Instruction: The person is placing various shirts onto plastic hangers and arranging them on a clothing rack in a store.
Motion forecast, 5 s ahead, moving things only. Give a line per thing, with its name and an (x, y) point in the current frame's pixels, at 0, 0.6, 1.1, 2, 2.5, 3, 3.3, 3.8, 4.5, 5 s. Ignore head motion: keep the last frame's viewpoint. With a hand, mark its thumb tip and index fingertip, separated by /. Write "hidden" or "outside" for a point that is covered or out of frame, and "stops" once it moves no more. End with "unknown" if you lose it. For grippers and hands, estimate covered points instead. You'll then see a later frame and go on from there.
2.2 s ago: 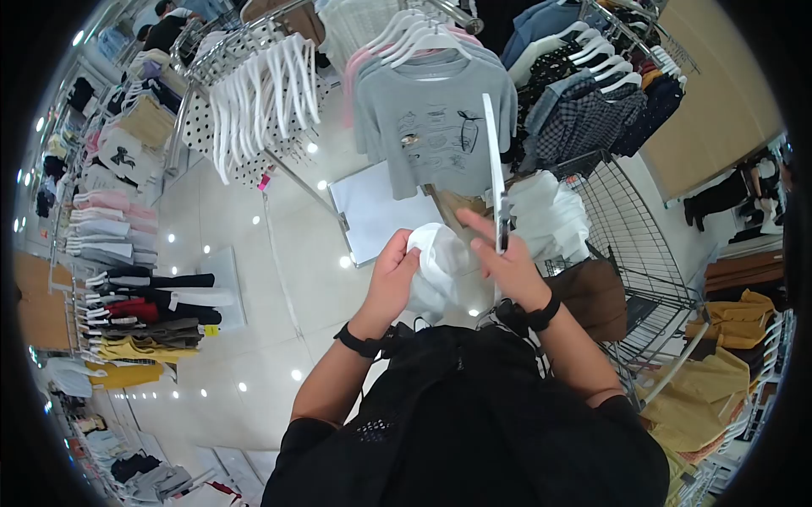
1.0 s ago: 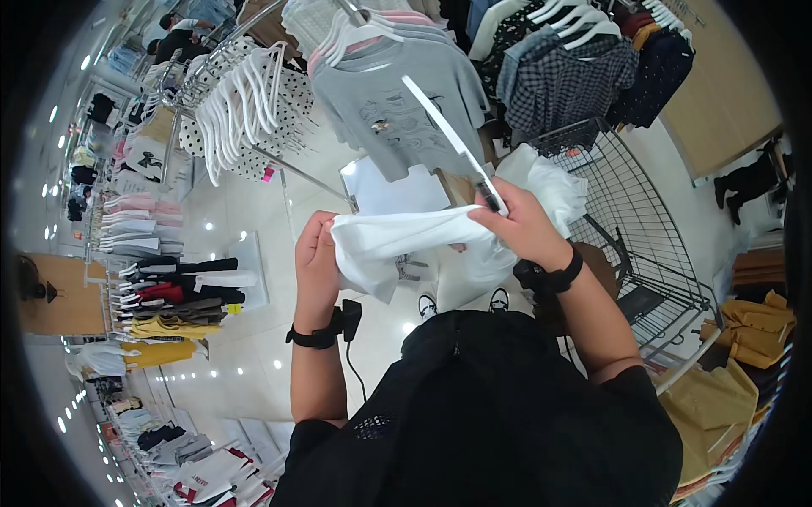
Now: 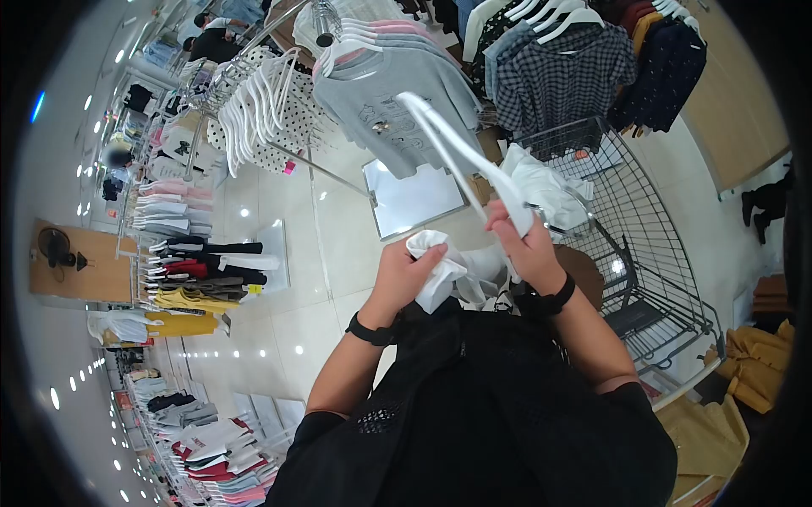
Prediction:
white printed T-shirt: (444, 269) (426, 256) (370, 260) (317, 233) (327, 237) (360, 203) (373, 133) (364, 98) (387, 88) (388, 93)
white plastic hanger: (488, 177) (537, 171) (378, 157) (309, 226) (295, 212) (335, 163) (352, 81) (342, 60) (358, 55) (363, 59)
left hand: (445, 247)/(444, 248) (407, 229)/(417, 240) (346, 216)/(359, 217) (271, 216)/(276, 217) (298, 223)/(298, 213) (322, 178)/(321, 170) (332, 117)/(331, 112) (341, 86)/(337, 85) (338, 88)/(337, 82) (334, 81)/(333, 78)
right hand: (496, 222)/(487, 212) (607, 215)/(533, 168) (449, 159)/(412, 182) (318, 228)/(337, 228) (302, 211)/(315, 212) (357, 162)/(371, 163) (369, 71)/(380, 78) (348, 54)/(351, 54) (382, 50)/(384, 45) (399, 59)/(407, 55)

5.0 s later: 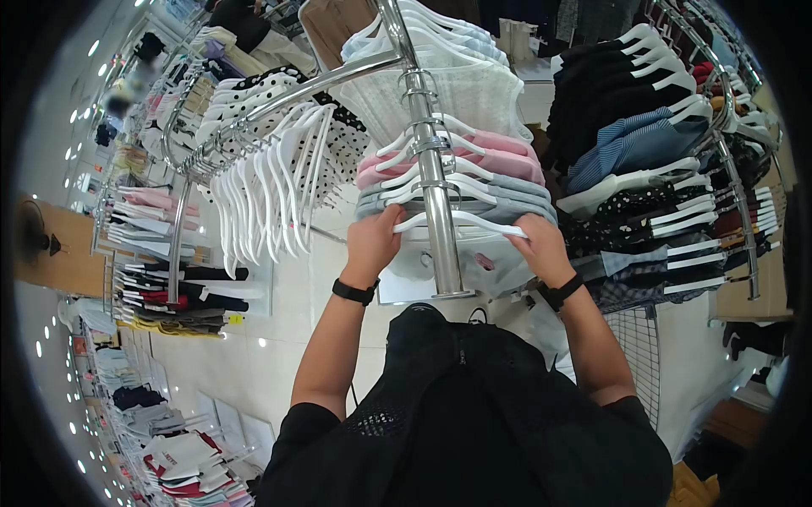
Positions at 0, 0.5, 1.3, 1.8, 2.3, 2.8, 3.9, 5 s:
white printed T-shirt: (469, 264) (445, 263) (454, 256) stops
white printed T-shirt: hidden hidden hidden hidden (559, 359) (559, 359) (517, 445) (405, 430)
white plastic hanger: hidden (293, 153) (303, 140) (355, 281) (418, 402) (590, 464) (604, 474) (398, 486)
left hand: (399, 218)/(399, 213) (397, 230)/(386, 214) (319, 189)/(327, 190) (360, 323)/(362, 331) (410, 394)/(410, 389) (521, 444)/(534, 432) (537, 483)/(536, 483) (379, 460)/(373, 444)
right hand: (508, 234)/(520, 230) (519, 233)/(524, 219) (503, 319)/(512, 303) (459, 390)/(465, 384) (402, 434)/(420, 406) (560, 460)/(577, 439) (579, 473)/(589, 456) (381, 471)/(369, 454)

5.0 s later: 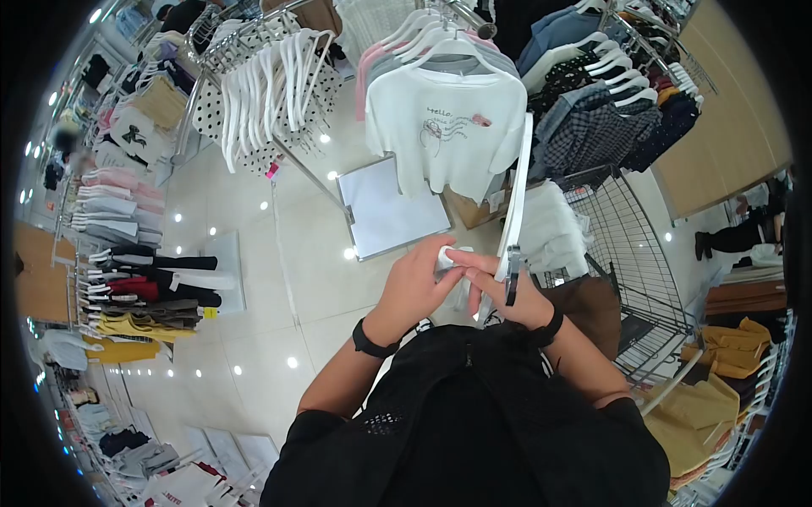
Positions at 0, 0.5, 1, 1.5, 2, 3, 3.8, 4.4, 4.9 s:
white printed T-shirt: (454, 285) (461, 268) (487, 263) (478, 280) (460, 274) (480, 225) (451, 142) (441, 136) (447, 135)
white plastic hanger: (513, 234) (542, 210) (625, 172) (545, 253) (480, 264) (496, 179) (450, 85) (452, 68) (452, 68)
white plastic hanger: hidden hidden hidden hidden hidden hidden (318, 37) (299, 49) (312, 49)
left hand: (460, 265)/(449, 241) (470, 229)/(466, 238) (524, 219)/(522, 241) (438, 236)/(453, 245) (452, 265)/(446, 257) (438, 191)/(433, 184) (406, 98)/(401, 93) (308, 87)/(296, 79) (312, 90)/(313, 95)
right hand: (472, 271)/(450, 252) (537, 246)/(548, 221) (667, 189)/(646, 205) (583, 237)/(569, 247) (478, 270)/(488, 272) (505, 162)/(507, 166) (490, 81)/(486, 68) (494, 99)/(498, 78) (494, 117)/(512, 101)

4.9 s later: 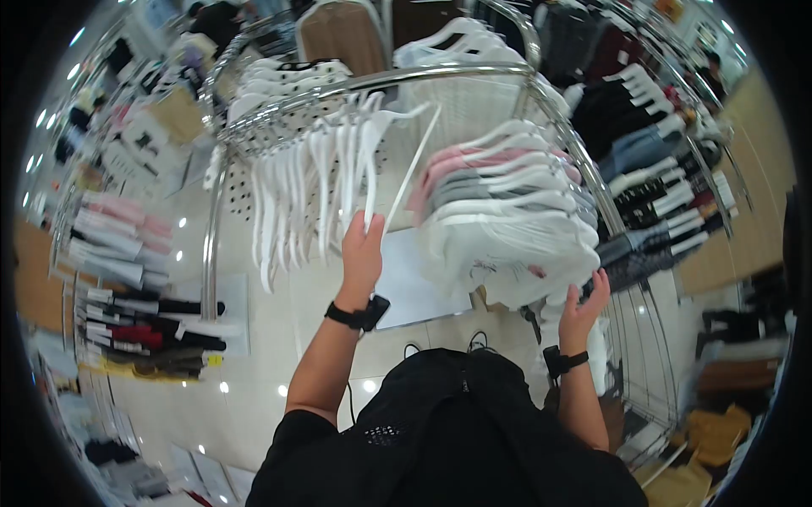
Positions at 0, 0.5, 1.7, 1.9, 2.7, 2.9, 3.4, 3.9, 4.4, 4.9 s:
white printed T-shirt: hidden (593, 350) (625, 361) (651, 368) (620, 445) (574, 461) (512, 488) (497, 494) outside (648, 488)
white plastic hanger: (381, 150) (425, 321) (639, 414) (637, 414) (612, 390) (590, 396) (568, 438) (540, 437) (608, 431) (661, 403)
left hand: (381, 217)/(380, 221) (460, 346)/(459, 348) (605, 342)/(601, 331) (629, 342)/(626, 340) (565, 439)/(569, 433) (548, 457)/(558, 434) (485, 444)/(490, 433) (494, 448)/(487, 451) (563, 463)/(557, 465) (620, 452)/(615, 454)
right hand: (573, 284)/(595, 269) (518, 365)/(521, 357) (630, 419)/(625, 414) (630, 419)/(626, 413) (596, 414)/(593, 415) (566, 423)/(569, 424) (537, 464)/(551, 461) (536, 455)/(542, 456) (626, 440)/(620, 432) (678, 409)/(667, 421)

